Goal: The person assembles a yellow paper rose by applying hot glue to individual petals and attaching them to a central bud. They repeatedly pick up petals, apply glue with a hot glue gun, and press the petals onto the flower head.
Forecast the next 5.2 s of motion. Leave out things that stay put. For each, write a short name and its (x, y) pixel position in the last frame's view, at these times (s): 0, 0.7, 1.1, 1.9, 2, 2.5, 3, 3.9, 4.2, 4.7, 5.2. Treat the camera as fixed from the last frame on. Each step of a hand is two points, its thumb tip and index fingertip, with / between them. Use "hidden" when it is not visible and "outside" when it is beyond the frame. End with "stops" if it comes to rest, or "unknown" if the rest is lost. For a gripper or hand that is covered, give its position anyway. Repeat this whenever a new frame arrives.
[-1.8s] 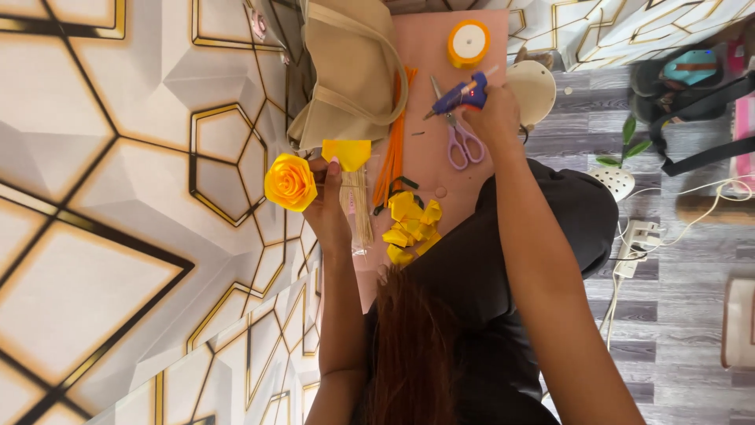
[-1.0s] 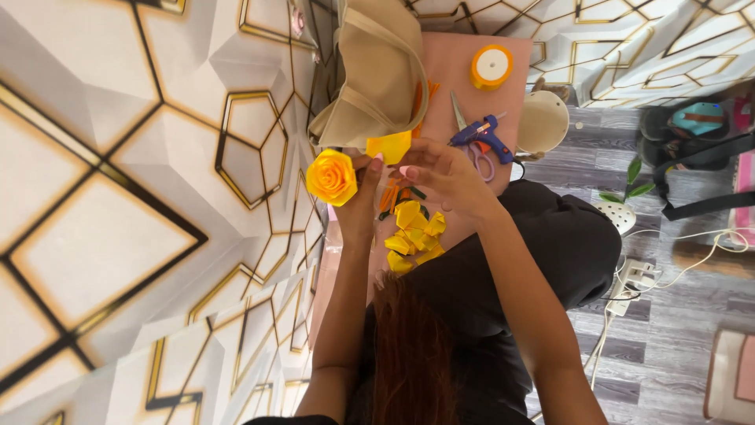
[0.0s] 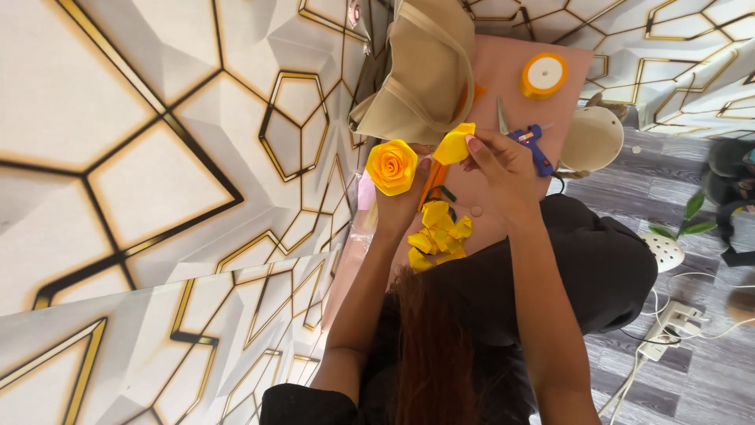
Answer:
yellow rose on a wooden stick: (392, 168) (402, 176) (406, 176) (424, 180) (426, 181) (425, 180) (426, 180) (432, 183) (433, 186) (421, 179) (418, 173)
yellow petal: (454, 144) (449, 151) (437, 170) (448, 175) (449, 176) (449, 176) (449, 176) hidden hidden hidden hidden
left hand: (436, 157)/(432, 151) (437, 169)/(416, 163) (439, 174)/(420, 160) (455, 189)/(435, 164) (456, 189)/(436, 165) (459, 192)/(439, 163) (462, 192)/(442, 161) (465, 193)/(442, 161) (465, 193)/(445, 161) (463, 193)/(439, 170) (459, 182)/(436, 161)
right hand: (471, 139)/(462, 130) (462, 148)/(455, 135) (447, 166)/(442, 150) (447, 171)/(443, 155) (448, 170)/(442, 155) (447, 170)/(439, 156) (447, 171)/(438, 156) (451, 168)/(439, 159) (450, 169)/(441, 165) (445, 170)/(434, 165) (441, 177)/(428, 167)

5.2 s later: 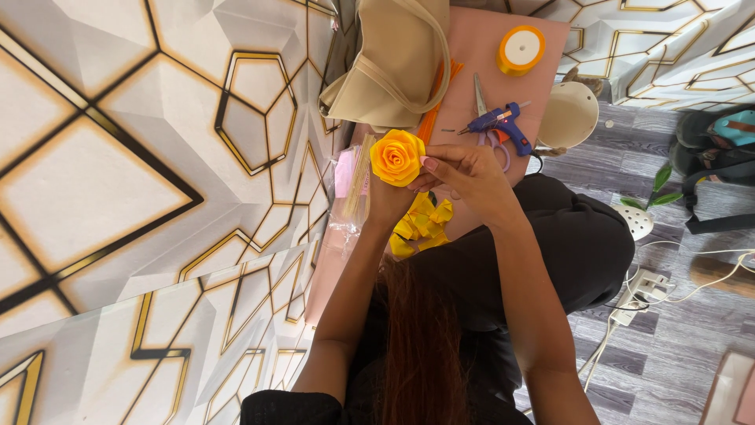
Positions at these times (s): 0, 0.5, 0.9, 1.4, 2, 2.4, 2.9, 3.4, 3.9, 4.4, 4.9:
yellow rose on a wooden stick: (398, 158) (398, 158) (402, 159) (403, 158) (395, 164) (401, 166) (405, 169) (398, 168) (363, 159) stops
left hand: (441, 165)/(416, 144) (437, 160)/(414, 137) (432, 154)/(410, 132) (419, 149)/(395, 128) (424, 165)/(413, 151) (420, 169)/(408, 142) (423, 167)/(419, 145) (412, 170)/(414, 156) (384, 156)/(385, 143) (393, 167)/(392, 139) (394, 158)/(381, 144)
right hand: (422, 163)/(408, 152) (418, 170)/(410, 131) (412, 169)/(410, 127) (414, 163)/(412, 128) (425, 157)/(421, 143) (418, 167)/(416, 148) (431, 145)/(432, 121) (399, 153)/(391, 137) (418, 187)/(417, 184) (444, 189)/(442, 200) (440, 192)/(441, 195)

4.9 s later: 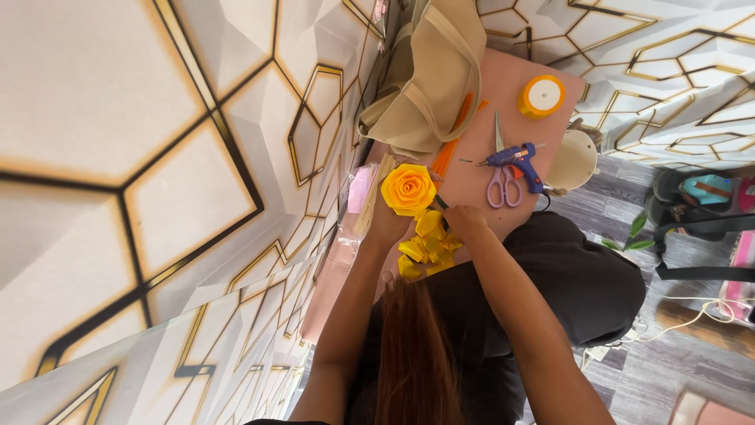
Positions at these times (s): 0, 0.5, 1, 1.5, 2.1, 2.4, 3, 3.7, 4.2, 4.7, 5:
yellow rose on a wooden stick: (408, 190) (434, 192) (435, 187) (447, 192) (451, 201) (456, 206) (472, 210) (473, 211) (472, 210) (488, 218) (497, 222)
yellow petal: hidden (499, 166) (468, 172) (478, 182) (507, 183) (523, 187) (529, 199) (509, 203) (511, 212) (528, 218) (536, 224)
left hand: (437, 191)/(428, 176) (474, 195)/(460, 188) (477, 179)/(457, 179) (467, 200)/(460, 185) (469, 203)/(462, 202) (472, 206)/(461, 212) (503, 218)/(492, 199) (503, 220)/(492, 197) (499, 223)/(489, 197) (510, 230)/(504, 201) (515, 233)/(511, 204)
right hand: (450, 222)/(452, 225) (510, 176)/(517, 170) (481, 193)/(490, 176) (480, 194)/(476, 179) (518, 183)/(519, 168) (532, 186)/(536, 172) (533, 204)/(536, 183) (511, 217)/(507, 195) (521, 202)/(501, 193) (551, 205)/(521, 200) (557, 208)/(528, 203)

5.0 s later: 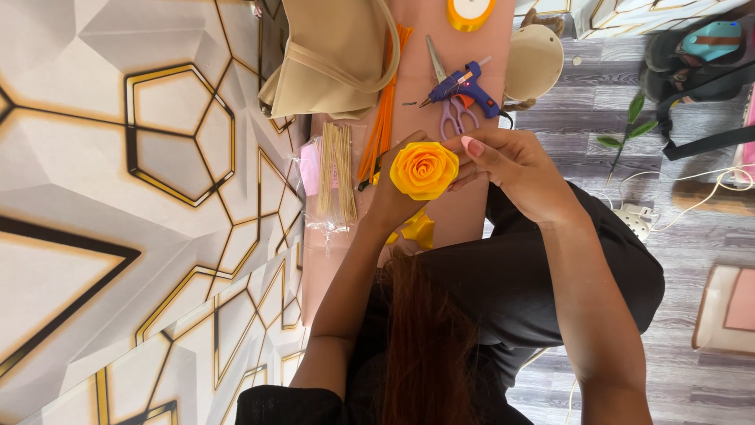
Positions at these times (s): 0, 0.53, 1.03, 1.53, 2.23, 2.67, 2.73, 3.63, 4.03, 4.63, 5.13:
yellow rose on a wooden stick: (423, 171) (396, 158) (349, 138) (333, 145) (333, 137) (340, 137) (341, 137) (341, 139) (338, 140) (320, 139) (307, 140)
blue hot glue gun: (462, 84) (462, 84) (462, 84) (453, 87) (454, 31) (438, 65) (434, 68) (437, 62) (440, 58) (437, 62) (435, 64)
yellow petal: (452, 166) (439, 141) (413, 125) (393, 132) (387, 126) (399, 129) (400, 130) (400, 129) (398, 128) (387, 124) (373, 123)
left hand: (443, 179)/(435, 145) (448, 165)/(429, 142) (393, 124)/(394, 126) (384, 134)/(371, 122) (371, 130)/(361, 121) (378, 132)/(363, 120) (379, 131)/(361, 119) (380, 132)/(364, 120) (377, 133)/(365, 121) (364, 130)/(360, 113) (354, 129)/(352, 114)
right hand: (468, 141)/(440, 144) (444, 142)/(445, 131) (441, 121)/(429, 118) (447, 111)/(481, 86) (454, 59)/(482, 33) (441, 87)/(470, 52) (438, 87)/(462, 54) (444, 81)/(471, 44) (446, 78)/(475, 43) (445, 78)/(471, 45) (446, 82)/(471, 48)

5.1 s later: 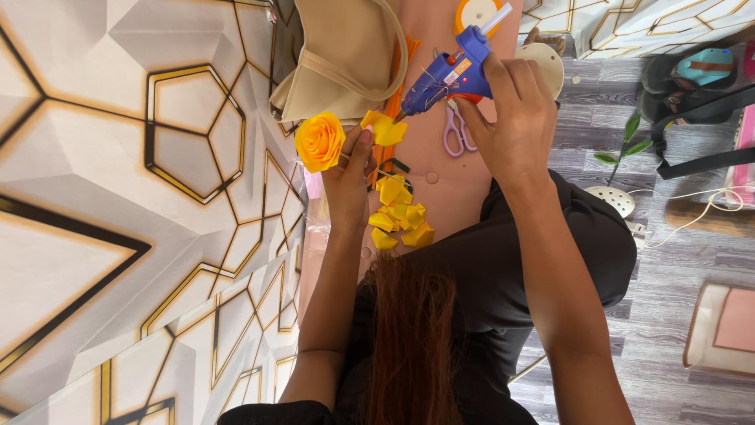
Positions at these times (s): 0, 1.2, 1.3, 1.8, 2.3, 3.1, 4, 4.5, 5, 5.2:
yellow rose on a wooden stick: (320, 143) (301, 143) (301, 143) (306, 145) (319, 143) (349, 150) (368, 170) (361, 164) (371, 164) (379, 163)
blue hot glue gun: (452, 74) (450, 81) (459, 74) (479, 108) (475, 102) stops
yellow petal: (385, 129) (370, 125) (368, 125) (375, 128) (386, 119) (411, 93) (424, 106) (414, 137) (403, 145) (406, 144)
left hand: (367, 134)/(364, 119) (353, 131)/(354, 118) (350, 132)/(350, 114) (353, 134)/(358, 117) (367, 133)/(370, 113) (385, 130)/(382, 113) (400, 154)/(381, 144) (414, 159)/(394, 156) stops
right hand: (459, 92)/(485, 62) (454, 102)/(478, 70) (457, 98)/(488, 64) (478, 125)/(503, 111) (447, 108)/(440, 88) (418, 107)/(418, 94) (436, 103)/(429, 97) (422, 129)/(412, 123) (409, 136)/(400, 120) (407, 137)/(398, 121)

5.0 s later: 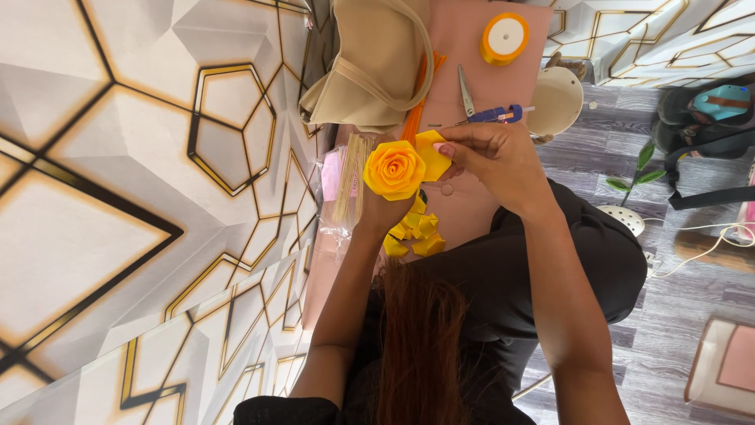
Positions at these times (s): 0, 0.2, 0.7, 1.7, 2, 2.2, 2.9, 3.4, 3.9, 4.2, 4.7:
yellow rose on a wooden stick: (394, 171) (402, 171) (408, 170) (408, 171) (409, 170) (410, 171) (406, 174) (409, 173) (409, 171) (406, 170) (406, 177)
left hand: (434, 169)/(412, 164) (437, 173)/(415, 164) (442, 176)/(418, 154) (442, 177)/(418, 159) (439, 180)/(419, 158) (439, 181)/(418, 159) (436, 182)/(419, 157) (438, 180)/(418, 158) (438, 181)/(419, 154) (438, 172)/(413, 147) (431, 179)/(415, 157)
right hand: (439, 146)/(431, 130) (436, 147)/(428, 131) (429, 153)/(422, 140) (429, 158)/(419, 147) (433, 157)/(420, 148) (434, 152)/(420, 152) (432, 156)/(407, 155) (435, 150)/(412, 150) (439, 150)/(418, 140) (430, 159)/(414, 140) (419, 160)/(409, 150)

